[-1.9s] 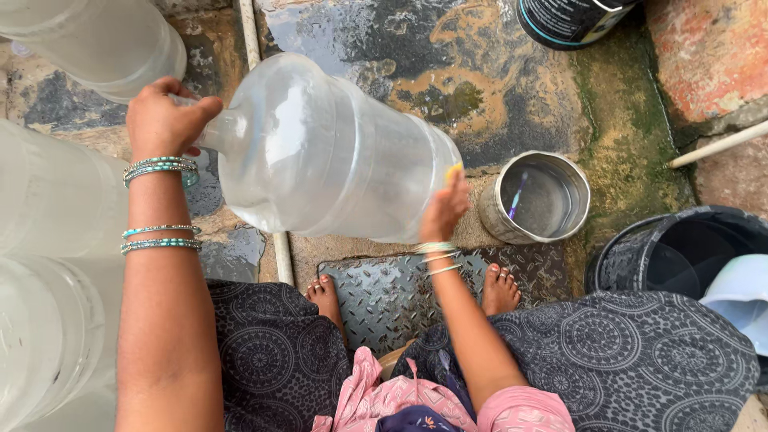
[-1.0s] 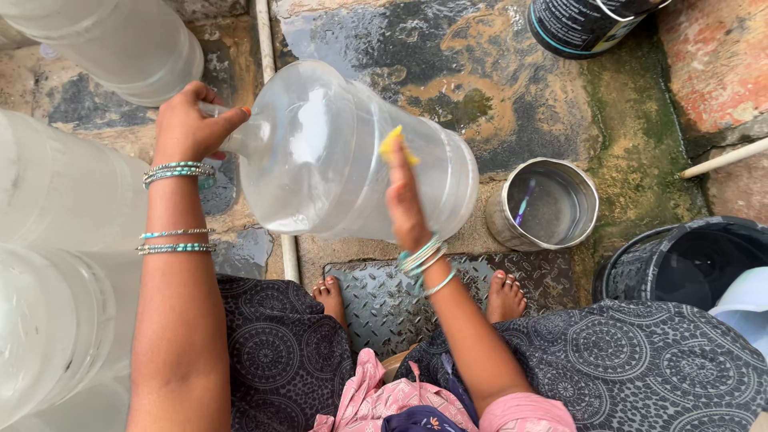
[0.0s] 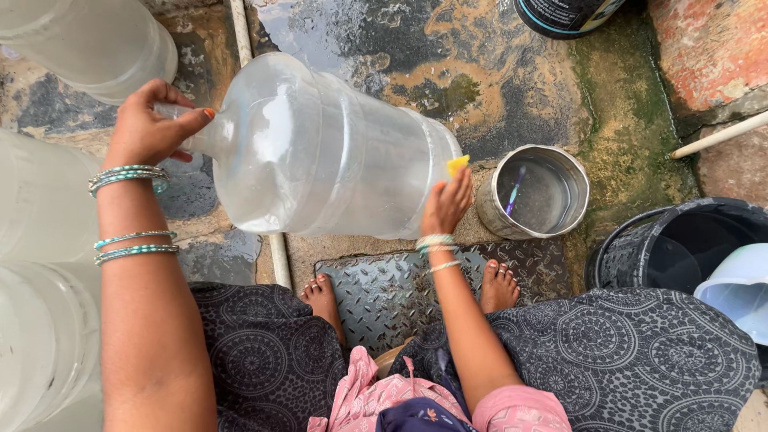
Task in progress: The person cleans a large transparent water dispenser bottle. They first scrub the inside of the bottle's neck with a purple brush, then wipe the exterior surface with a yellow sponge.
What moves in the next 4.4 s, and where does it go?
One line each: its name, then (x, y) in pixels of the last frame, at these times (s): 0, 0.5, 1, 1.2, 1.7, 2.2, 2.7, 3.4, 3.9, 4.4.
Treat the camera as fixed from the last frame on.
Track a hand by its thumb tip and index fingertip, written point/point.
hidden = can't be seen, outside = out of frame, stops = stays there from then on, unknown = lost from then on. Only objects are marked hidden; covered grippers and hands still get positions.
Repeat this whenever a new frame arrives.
large transparent water bottle: (334, 152) (324, 159) (321, 163) (322, 160) (332, 164) (334, 160) (330, 171) (342, 160) (334, 161) (340, 151)
yellow sponge: (457, 166) (464, 187) (366, 170) (418, 171) (361, 177) (349, 194) (330, 143) (337, 214) (358, 124) (327, 162)
left hand: (209, 114)/(187, 108) (195, 108)/(173, 108) (190, 110)/(170, 112) (185, 114)/(164, 115) (211, 115)/(182, 109) (217, 100)/(189, 95) (226, 107)/(200, 100) (270, 97)/(251, 94) (274, 106)/(261, 100) (283, 102)/(269, 99)
right hand: (444, 178)/(460, 173) (500, 197)/(461, 180) (357, 211)/(373, 165) (383, 192)/(414, 165) (343, 218)/(361, 169) (327, 239)/(345, 187) (294, 209)/(321, 144) (271, 279)/(324, 209) (319, 179)/(361, 114) (311, 234)/(326, 168)

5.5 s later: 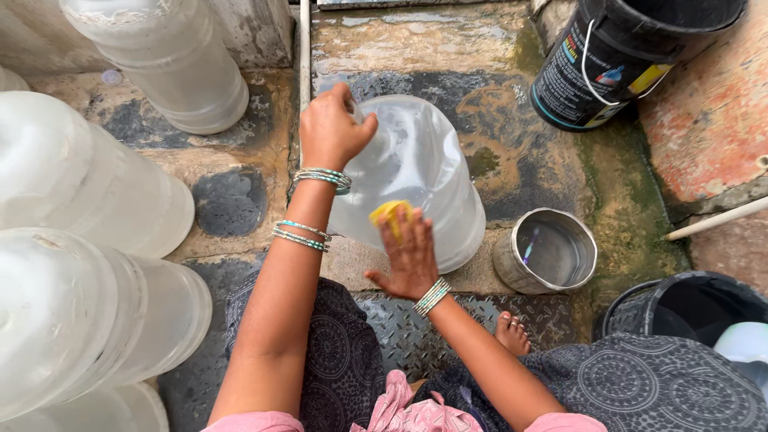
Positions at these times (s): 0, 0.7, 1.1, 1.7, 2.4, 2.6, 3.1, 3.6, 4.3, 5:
large transparent water bottle: (403, 182) (391, 181) (388, 188) (384, 181) (382, 170) (383, 174) (388, 183) stops
yellow sponge: (391, 215) (425, 211) (464, 186) (473, 208) (485, 203) (479, 234) (490, 203) (483, 199) (457, 199) (519, 210)
left hand: (372, 115)/(350, 107) (349, 129)/(331, 114) (345, 126)/(319, 116) (324, 123)/(306, 114) (301, 122)/(291, 117) (300, 121)/(289, 115) (299, 128)/(285, 124) (297, 128)/(281, 126) (298, 128)/(285, 125) (301, 123)/(287, 120)
right hand: (369, 269)/(391, 215) (391, 261)/(422, 208) (464, 197)/(466, 177) (462, 216)/(470, 204) (480, 209)/(483, 201) (517, 221)/(468, 217) (488, 205)/(490, 198) (461, 213)/(479, 194) (460, 204)/(461, 188) (526, 204)/(520, 196)

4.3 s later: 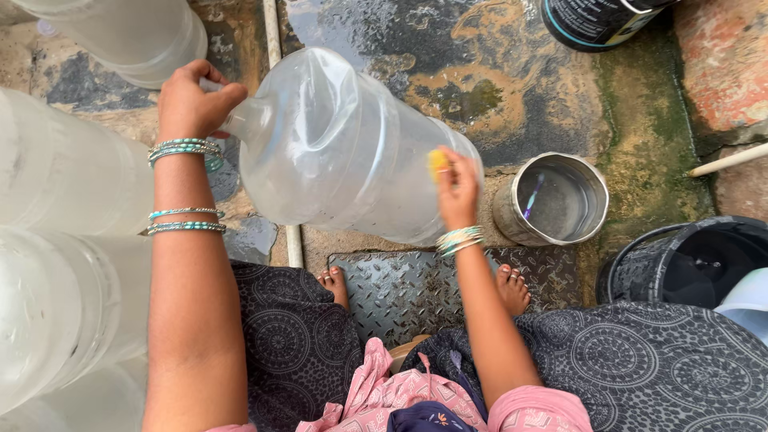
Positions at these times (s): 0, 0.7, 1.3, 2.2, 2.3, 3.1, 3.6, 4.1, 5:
large transparent water bottle: (353, 149) (348, 148) (337, 149) (341, 143) (340, 142) (341, 139) (340, 137) (342, 137) (352, 146)
yellow sponge: (438, 162) (510, 170) (472, 155) (368, 173) (375, 169) (358, 127) (343, 179) (286, 175) (420, 144)
left hand: (238, 92)/(223, 89) (240, 85)/(224, 83) (236, 86)/(220, 86) (238, 86)/(216, 79) (238, 85)/(216, 77) (269, 81)/(238, 65) (273, 80)/(246, 67) (271, 80)/(245, 71) (265, 105)/(245, 88)
right hand: (441, 168)/(443, 149) (518, 164)/(511, 154) (473, 162)/(481, 151) (350, 235)/(369, 172) (351, 219)/(373, 158) (336, 181)/(357, 126) (299, 232)/(320, 170) (245, 249)/(262, 167) (408, 190)/(429, 147)

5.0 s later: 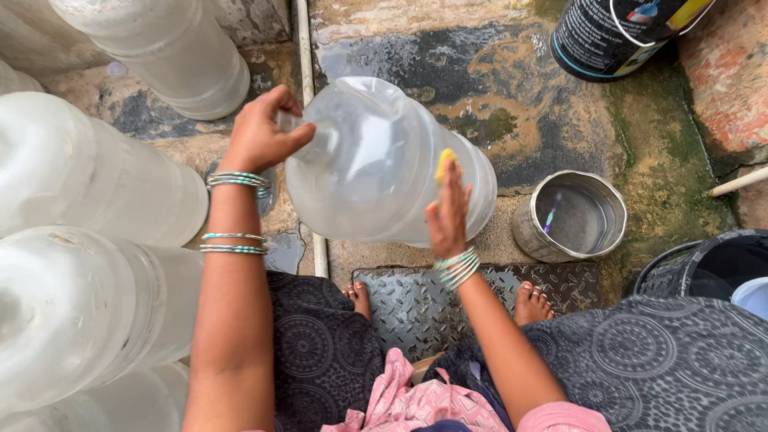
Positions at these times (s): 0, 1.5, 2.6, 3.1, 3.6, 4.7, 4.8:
large transparent water bottle: (384, 164) (386, 161) (371, 164) (375, 165) (366, 161) stops
yellow sponge: (445, 163) (498, 189) (476, 162) (488, 173) (478, 199) (463, 164) (459, 159)
left hand: (309, 129)/(292, 115) (299, 133)/(277, 119) (293, 133)/(270, 122) (295, 130)/(272, 120) (286, 124)/(261, 123) (297, 119)/(272, 117) (298, 119)/(271, 115)
right hand: (434, 205)/(453, 166) (497, 188)/(498, 186) (488, 181)/(474, 161) (490, 185)/(487, 173) (487, 194)/(478, 190) (450, 176)/(464, 154) (445, 169)/(455, 148)

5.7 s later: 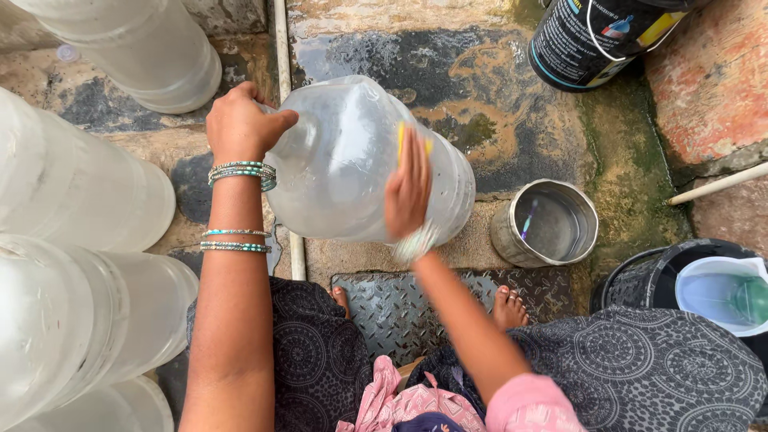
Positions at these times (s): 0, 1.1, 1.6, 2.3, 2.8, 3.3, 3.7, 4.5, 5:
yellow sponge: (413, 143) (419, 133) (424, 175) (455, 179) (474, 191) (476, 189) (477, 187) (432, 168) (428, 187)
left hand: (292, 121)/(263, 113) (311, 119)/(287, 115) (295, 121)/(271, 114) (288, 117)/(266, 112) (279, 120)/(256, 113) (277, 114)/(258, 111) (272, 110)/(245, 105) (282, 110)/(255, 101) (285, 114)/(255, 101)
right hand: (398, 173)/(406, 135) (433, 143)/(422, 116) (427, 204)/(429, 165) (451, 190)/(453, 171) (490, 186)/(469, 183) (506, 197)/(470, 201) (482, 190)/(467, 181) (422, 216)/(437, 169) (414, 228)/(435, 185)

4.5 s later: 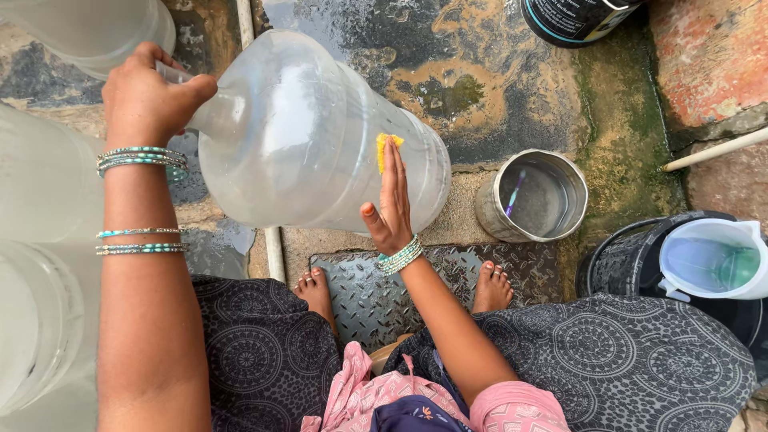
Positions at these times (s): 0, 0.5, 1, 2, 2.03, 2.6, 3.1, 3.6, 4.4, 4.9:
large transparent water bottle: (316, 138) (317, 138) (309, 149) (295, 166) (295, 168) (285, 163) (295, 154) (314, 158) (316, 144) (317, 154)
yellow sponge: (388, 150) (381, 172) (356, 115) (332, 117) (332, 101) (293, 128) (310, 203) (424, 170) (448, 154) (451, 173)
left hand: (206, 83)/(173, 72) (211, 87)/(176, 71) (207, 88)/(169, 67) (233, 99)/(211, 86) (235, 103)/(213, 90) (236, 98)/(207, 84) (236, 111)/(202, 90) (222, 112)/(185, 96) (215, 97)/(178, 85) (194, 100)/(156, 88)
right hand: (374, 205)/(396, 149) (363, 221)/(391, 169) (372, 132)/(366, 107) (304, 165)/(323, 106) (314, 129)/(325, 83) (250, 218)/(277, 146) (275, 264)/(292, 199) (413, 181)/(429, 154) (452, 168)/(451, 156) (482, 169)/(451, 168)

